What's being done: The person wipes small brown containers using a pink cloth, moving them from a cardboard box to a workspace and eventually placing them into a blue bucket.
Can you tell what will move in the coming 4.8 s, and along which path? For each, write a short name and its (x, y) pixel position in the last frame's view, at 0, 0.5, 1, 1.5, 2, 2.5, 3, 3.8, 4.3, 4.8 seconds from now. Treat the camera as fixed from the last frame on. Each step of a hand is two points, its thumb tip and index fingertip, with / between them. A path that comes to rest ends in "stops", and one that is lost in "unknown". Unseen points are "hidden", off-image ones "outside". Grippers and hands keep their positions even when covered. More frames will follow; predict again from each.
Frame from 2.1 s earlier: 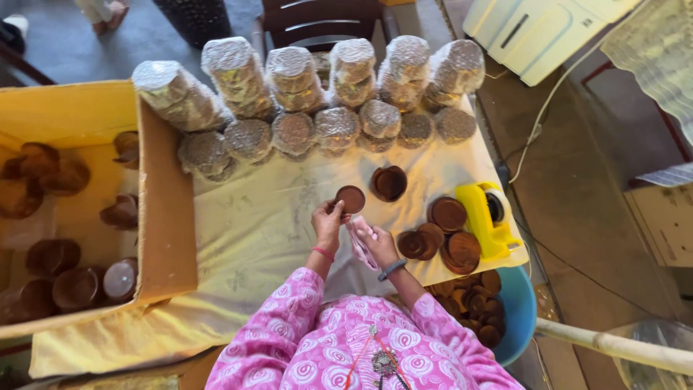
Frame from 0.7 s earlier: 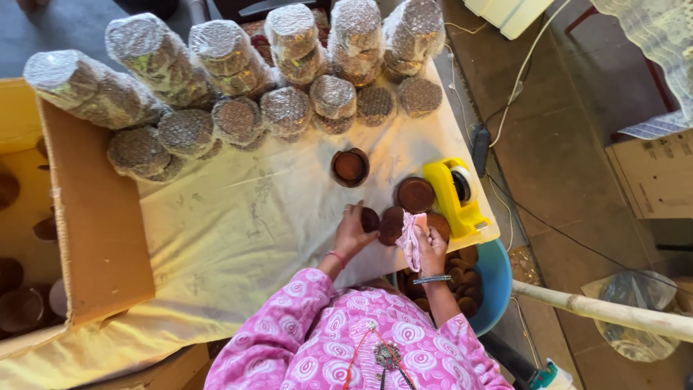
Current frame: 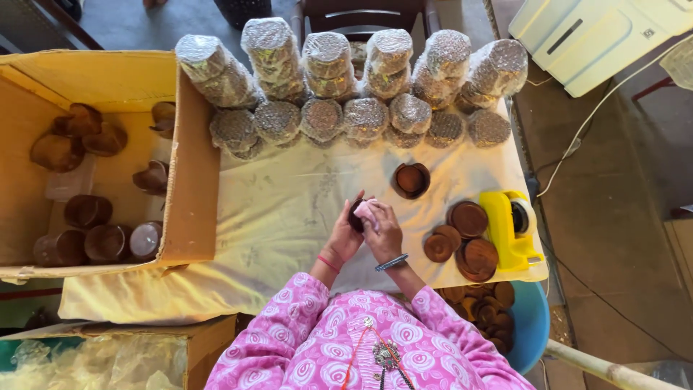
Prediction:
pink cloth: (367, 210) (354, 208) (342, 218) (337, 221) (335, 218) (353, 218) (341, 203) (344, 207) (344, 210) (333, 214)
small round wooden coaster: (356, 217) (349, 219) (346, 210) (342, 206) (339, 206) (337, 209) (332, 214) (337, 205) (329, 212) (325, 211)
left hand: (346, 200)/(364, 190) (342, 202)/(358, 193) (337, 201)/(355, 193) (327, 197)/(344, 186) (318, 197)/(340, 187) (320, 195)/(332, 186) (312, 196)/(339, 186) (322, 196)/(337, 193) (308, 194)/(335, 185) (310, 195)/(328, 182)
right hand: (364, 218)/(368, 204) (359, 216)/(356, 201) (349, 225)/(340, 207) (341, 230)/(333, 217) (339, 231)/(331, 215) (352, 208)/(350, 200) (339, 211)/(342, 193) (343, 208)/(350, 189) (344, 214)/(346, 203) (337, 223)/(336, 207)

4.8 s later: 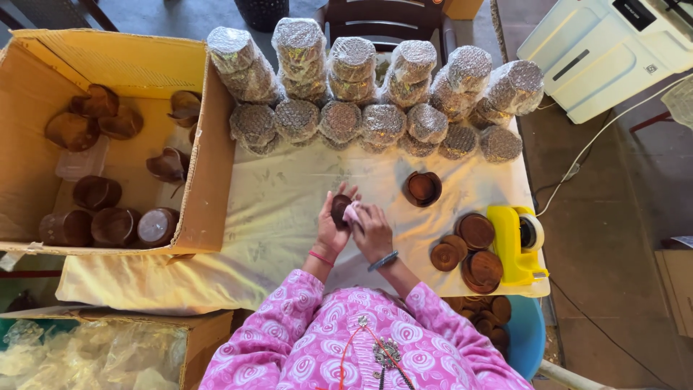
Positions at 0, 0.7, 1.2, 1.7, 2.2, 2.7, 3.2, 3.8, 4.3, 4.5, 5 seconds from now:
pink cloth: (351, 213) (346, 215) (368, 216) (386, 212) (365, 229) (371, 202) (383, 254) (449, 288) (476, 278) (475, 280) (463, 259)
small round wooden coaster: (341, 210) (339, 208) (350, 207) (371, 208) (345, 212) (360, 219) (374, 195) (424, 181) (418, 187) stops
small round wooden coaster: (444, 257) (444, 257) (444, 257) (444, 257) (444, 257) (444, 257) (444, 257) (444, 257) (444, 257) (450, 247) (424, 221)
left hand: (328, 193)/(345, 182) (323, 191)/(344, 180) (335, 194)/(345, 185) (362, 213)/(364, 210) (328, 191)/(352, 188) (355, 203)/(368, 198) (385, 191)/(380, 179) (437, 188)/(432, 161) (442, 252)/(440, 218) (443, 270)/(456, 229) (417, 210)/(432, 208)
right hand: (354, 222)/(354, 207) (350, 226)/(347, 209) (368, 204)/(367, 199) (387, 199)/(386, 193) (365, 227)/(364, 210) (369, 205)/(373, 195) (378, 235)/(375, 234) (452, 273)/(447, 270) (489, 266)/(485, 262) (487, 269)/(482, 265) (467, 247)/(464, 243)

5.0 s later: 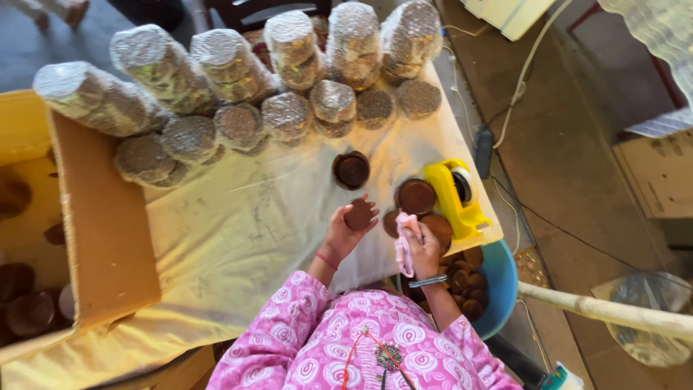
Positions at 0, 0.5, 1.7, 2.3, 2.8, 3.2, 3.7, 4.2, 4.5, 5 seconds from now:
pink cloth: (405, 243) (305, 214) (285, 226) (266, 247) (276, 232) (282, 218) (285, 253) (269, 226) (271, 235) (281, 243)
small round wooden coaster: (358, 214) (300, 228) (286, 236) (284, 233) (283, 231) (282, 229) (277, 230) (275, 242) (271, 238) (281, 234)
left hand: (349, 205)/(366, 196) (283, 215)/(304, 204) (272, 213)/(292, 200) (265, 215)/(283, 202) (268, 213)/(289, 201) (269, 213)/(283, 202) (261, 214)/(279, 201) (261, 217)/(285, 205) (257, 218)/(277, 204) (268, 211)/(280, 207)
right hand: (405, 230)/(403, 226) (305, 218)/(304, 205) (289, 237)/(285, 222) (273, 255)/(258, 243) (282, 245)/(267, 229) (289, 227)/(278, 211) (280, 241)/(279, 234) (271, 232)/(270, 209) (276, 244)/(273, 220) (278, 233)/(279, 228)

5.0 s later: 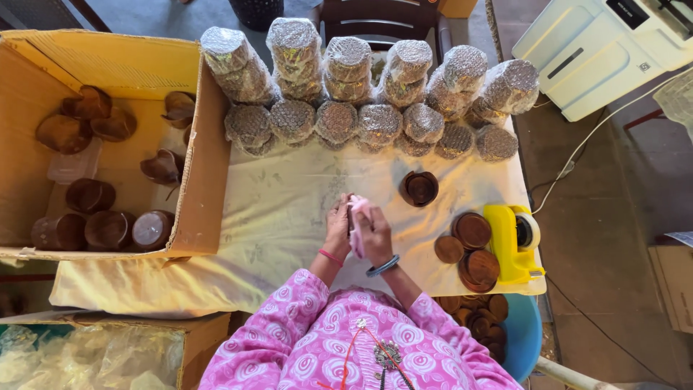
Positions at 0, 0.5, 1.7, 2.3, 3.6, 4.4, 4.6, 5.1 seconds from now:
pink cloth: (358, 222) (354, 206) (381, 230) (440, 284) (465, 282) (366, 214) (356, 224) (355, 220)
small round wooden coaster: (350, 218) (345, 217) (368, 214) (413, 186) (424, 185) stops
small round wooden coaster: (449, 248) (449, 248) (449, 248) (449, 248) (442, 234) (358, 212) (363, 212) (355, 211)
left hand: (343, 194)/(353, 194) (331, 196)/(357, 189) (363, 205)/(366, 207) (407, 186)/(404, 180) (444, 243)/(435, 220) (345, 201)/(360, 191) stops
right hand: (361, 213)/(360, 209) (354, 214)/(360, 196) (384, 212)/(379, 210) (441, 268)/(436, 265) (471, 266)/(466, 262) (366, 221)/(369, 205) (356, 233)/(354, 212) (356, 227)/(355, 206)

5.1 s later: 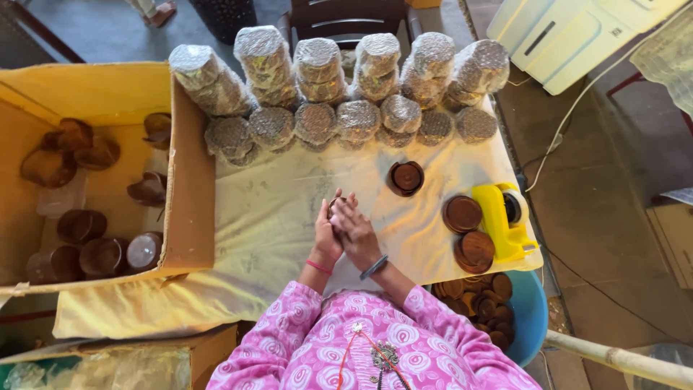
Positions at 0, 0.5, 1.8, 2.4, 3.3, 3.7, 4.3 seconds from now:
pink cloth: (337, 218) (345, 227) (326, 221) (329, 226) (364, 251) (424, 281) (428, 263)
small round wooden coaster: (336, 209) (335, 218) hidden (332, 213) (349, 197) (402, 174) (407, 179)
left hand: (324, 201)/(342, 190) (324, 198)/(337, 202) (325, 207)/(345, 201) (323, 203)/(339, 191) (343, 195)/(340, 193) (400, 175)/(395, 169) (380, 210)/(378, 204)
right hand: (338, 225)/(336, 205) (343, 212)/(340, 203) (328, 227)/(326, 211) (328, 231)/(326, 219) (360, 233)/(355, 231) (427, 262)/(421, 260) (431, 247)/(426, 246)

